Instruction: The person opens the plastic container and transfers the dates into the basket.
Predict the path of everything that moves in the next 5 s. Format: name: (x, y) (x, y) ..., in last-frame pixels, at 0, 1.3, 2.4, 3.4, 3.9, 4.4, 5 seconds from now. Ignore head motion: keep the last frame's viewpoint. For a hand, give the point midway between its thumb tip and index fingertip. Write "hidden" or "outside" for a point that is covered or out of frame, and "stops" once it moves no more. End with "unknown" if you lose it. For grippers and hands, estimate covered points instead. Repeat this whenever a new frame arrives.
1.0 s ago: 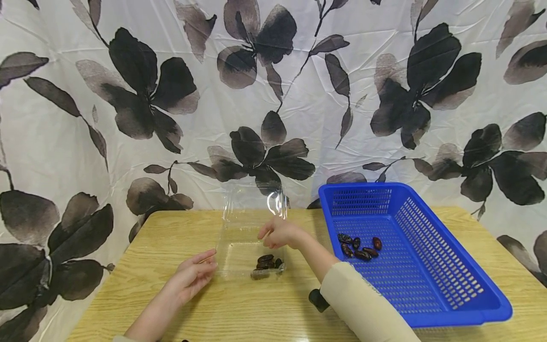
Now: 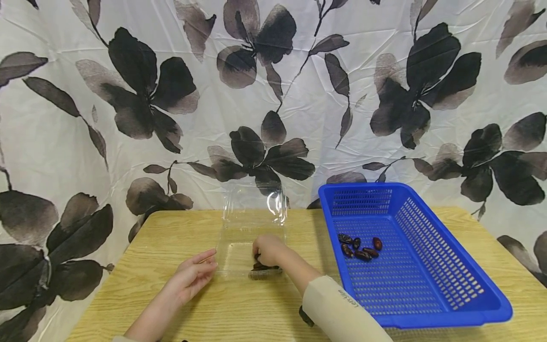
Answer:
dark brown date: (258, 257) (245, 238) (257, 220) (287, 214) (312, 213) (334, 218) (353, 226)
right hand: (250, 256) (235, 233) (247, 216) (276, 209) (301, 208) (322, 213) (341, 221)

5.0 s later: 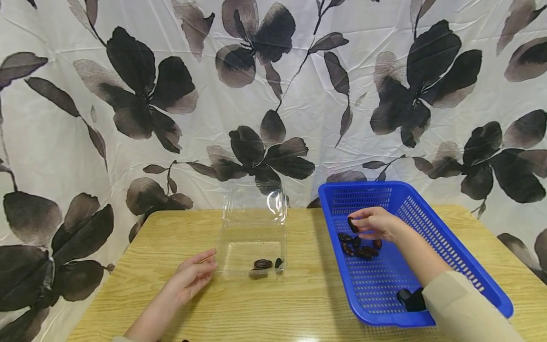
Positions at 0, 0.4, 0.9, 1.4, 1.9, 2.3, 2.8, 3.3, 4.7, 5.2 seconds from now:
dark brown date: (353, 225) (365, 231) hidden hidden hidden hidden hidden hidden hidden hidden
dark brown date: (263, 264) (263, 264) (263, 264) (263, 264) (263, 264) (263, 264) (263, 264) (259, 264) (246, 237) (257, 232)
right hand: (341, 220) (352, 227) (341, 213) (306, 202) (270, 215) (255, 232) (253, 253) (250, 262) (235, 230) (246, 224)

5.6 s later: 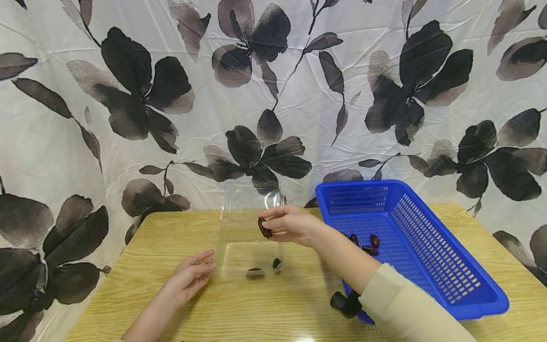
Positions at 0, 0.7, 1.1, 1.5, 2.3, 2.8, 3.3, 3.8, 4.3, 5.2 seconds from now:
dark brown date: (265, 227) (279, 217) (291, 215) (309, 212) (335, 211) (346, 207) (355, 221) (366, 230) (363, 237) (363, 237)
right hand: (254, 220) (268, 210) (279, 207) (295, 205) (323, 204) (335, 201) (340, 217) (352, 227) (337, 210) (281, 199)

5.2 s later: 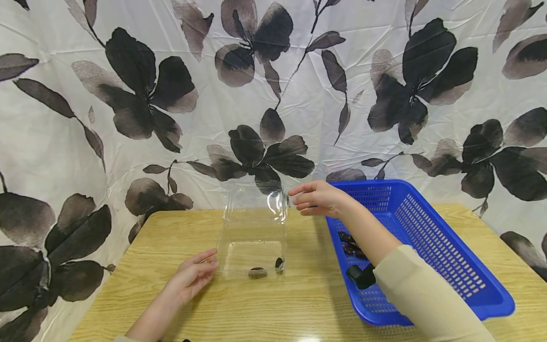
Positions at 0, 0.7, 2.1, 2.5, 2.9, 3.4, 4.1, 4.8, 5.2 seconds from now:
dark brown date: (257, 273) (257, 273) (246, 270) (243, 268) (242, 260) (242, 241) (266, 222) (301, 205) (319, 201)
right hand: (284, 198) (250, 233) (236, 269) (233, 265) (232, 256) (232, 237) (255, 217) (290, 201) (309, 197)

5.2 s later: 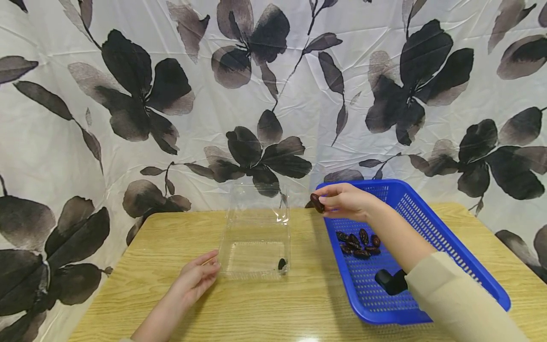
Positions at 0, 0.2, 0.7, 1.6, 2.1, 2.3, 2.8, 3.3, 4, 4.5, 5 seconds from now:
dark brown date: (317, 203) (327, 202) (345, 204) (373, 218) (384, 231) (389, 245) stops
right hand: (307, 199) (315, 198) (336, 200) (362, 214) (374, 229) (377, 227) (349, 208) (318, 198) (279, 219) (269, 242) (271, 254)

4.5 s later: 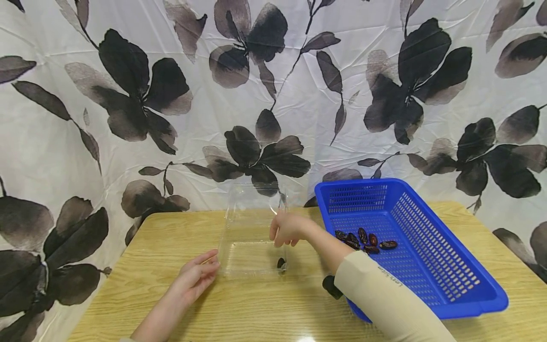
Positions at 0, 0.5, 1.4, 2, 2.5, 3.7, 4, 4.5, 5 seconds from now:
dark brown date: (281, 264) (281, 264) (272, 265) (252, 250) (255, 230) (297, 198) (314, 197) (337, 199) (362, 210)
right hand: (267, 242) (270, 254) (257, 259) (239, 240) (243, 219) (290, 190) (306, 190) (328, 191) (348, 203)

